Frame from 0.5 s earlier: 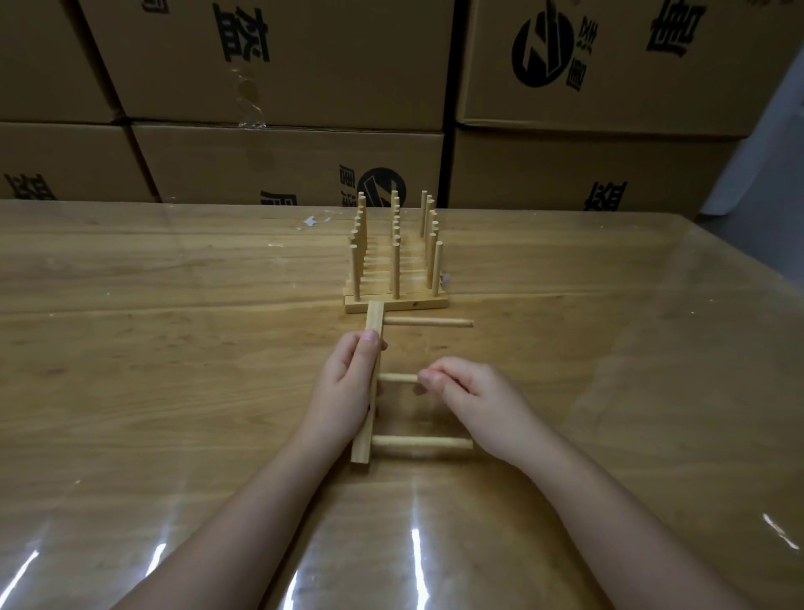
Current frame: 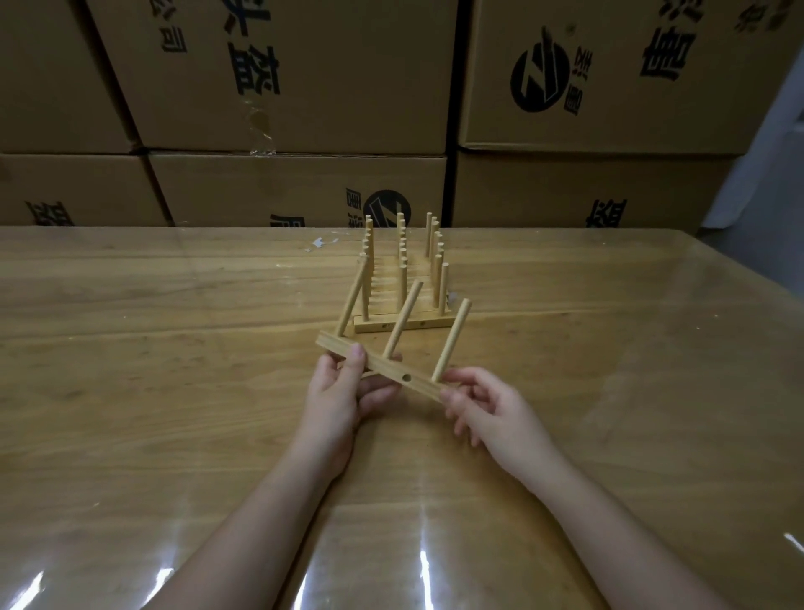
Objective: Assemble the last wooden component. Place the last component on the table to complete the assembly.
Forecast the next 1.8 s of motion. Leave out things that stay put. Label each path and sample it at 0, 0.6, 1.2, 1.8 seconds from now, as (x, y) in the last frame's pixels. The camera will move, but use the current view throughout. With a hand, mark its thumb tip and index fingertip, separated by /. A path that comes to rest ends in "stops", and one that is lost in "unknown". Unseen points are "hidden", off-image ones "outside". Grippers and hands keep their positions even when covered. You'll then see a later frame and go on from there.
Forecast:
wooden bar with three pegs: (388, 366) (421, 385) (417, 363) (406, 332)
left hand: (359, 341)/(368, 346) (384, 381)/(368, 360) (367, 372)/(363, 357) (359, 336)/(351, 331)
right hand: (437, 391)/(434, 379) (468, 392)/(468, 373) (462, 359)/(466, 344) (448, 331)/(454, 323)

